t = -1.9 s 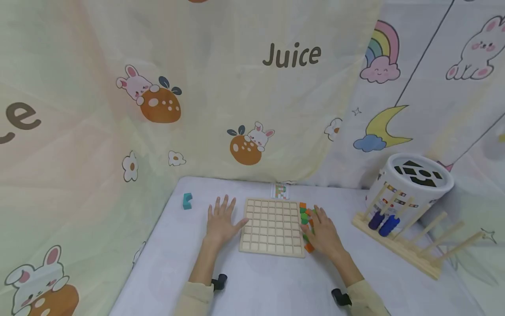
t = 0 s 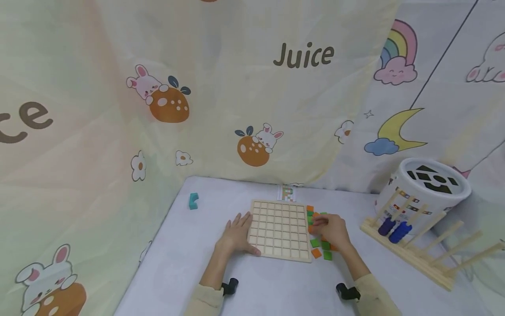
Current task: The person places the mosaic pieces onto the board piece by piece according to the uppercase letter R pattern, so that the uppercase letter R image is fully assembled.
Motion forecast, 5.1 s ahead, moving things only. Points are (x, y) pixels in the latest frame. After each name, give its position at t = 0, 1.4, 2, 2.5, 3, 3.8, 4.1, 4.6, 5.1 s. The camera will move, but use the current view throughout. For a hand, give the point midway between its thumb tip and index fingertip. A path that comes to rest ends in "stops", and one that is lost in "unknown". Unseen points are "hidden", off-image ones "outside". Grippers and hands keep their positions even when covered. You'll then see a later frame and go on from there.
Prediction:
orange square tile: (312, 229) (289, 215) (280, 212) (273, 212) stops
right hand: (315, 226) (292, 211) (283, 208) (276, 207) (273, 208) (276, 210) (282, 209) (297, 205) (309, 210)

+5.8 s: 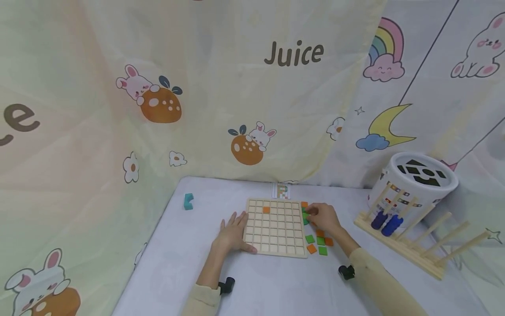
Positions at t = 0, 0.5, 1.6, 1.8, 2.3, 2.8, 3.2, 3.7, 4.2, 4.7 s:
light green square tile: (305, 216) (305, 216) (287, 207) (284, 208) (277, 210) stops
right hand: (309, 215) (309, 215) (290, 204) (287, 204) (280, 206) (277, 208) (278, 210) (279, 208) (292, 201) (310, 204)

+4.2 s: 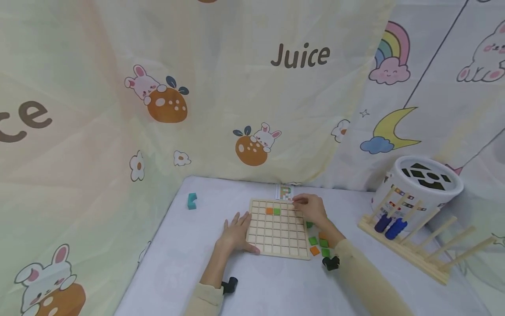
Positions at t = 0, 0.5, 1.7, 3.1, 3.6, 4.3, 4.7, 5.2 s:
orange square tile: (315, 213) (315, 213) (313, 212) (285, 212) stops
right hand: (296, 202) (314, 205) (318, 208) (288, 208) (286, 209) (304, 204) (312, 209) (309, 211)

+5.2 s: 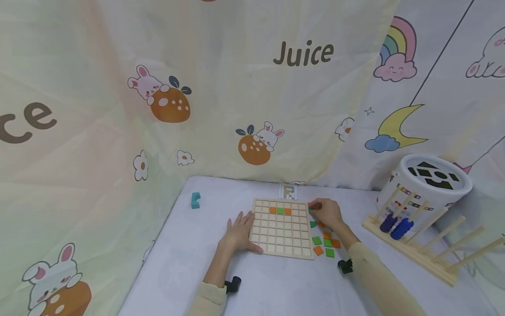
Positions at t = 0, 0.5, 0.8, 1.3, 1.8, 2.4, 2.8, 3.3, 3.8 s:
dark green rounded tile: (311, 211) (312, 211) (311, 211) (314, 208) (308, 206) (299, 210) (295, 212) stops
right hand: (313, 210) (312, 211) (312, 212) (315, 206) (311, 204) (303, 209) (300, 211) (299, 213) (305, 210)

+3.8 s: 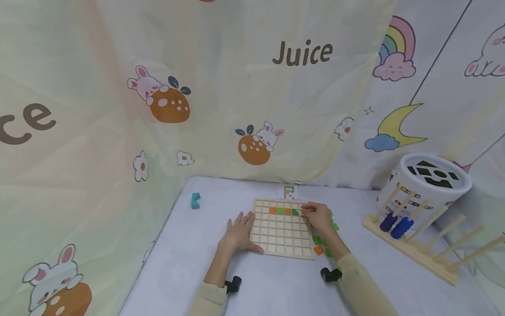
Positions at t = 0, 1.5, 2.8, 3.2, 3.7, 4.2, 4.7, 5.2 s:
light green square tile: (317, 240) (315, 239) (296, 231) (287, 221) (275, 217) stops
right hand: (305, 210) (318, 237) (299, 225) (291, 217) (280, 213) (275, 213) (275, 214) (279, 215)

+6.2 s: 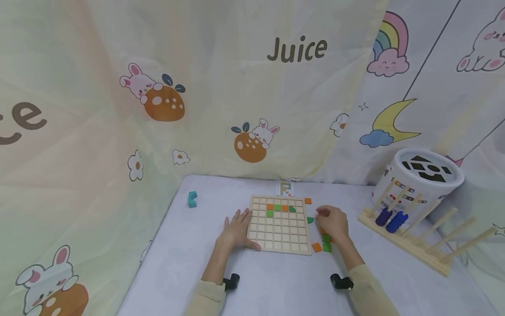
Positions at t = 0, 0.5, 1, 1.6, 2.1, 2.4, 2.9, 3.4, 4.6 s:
orange square tile: (319, 219) (319, 219) (317, 219) (299, 220) (284, 218) (275, 221) (269, 221) stops
right hand: (319, 214) (322, 219) (320, 217) (303, 214) (288, 214) (279, 215) (273, 216) (274, 217) (318, 208)

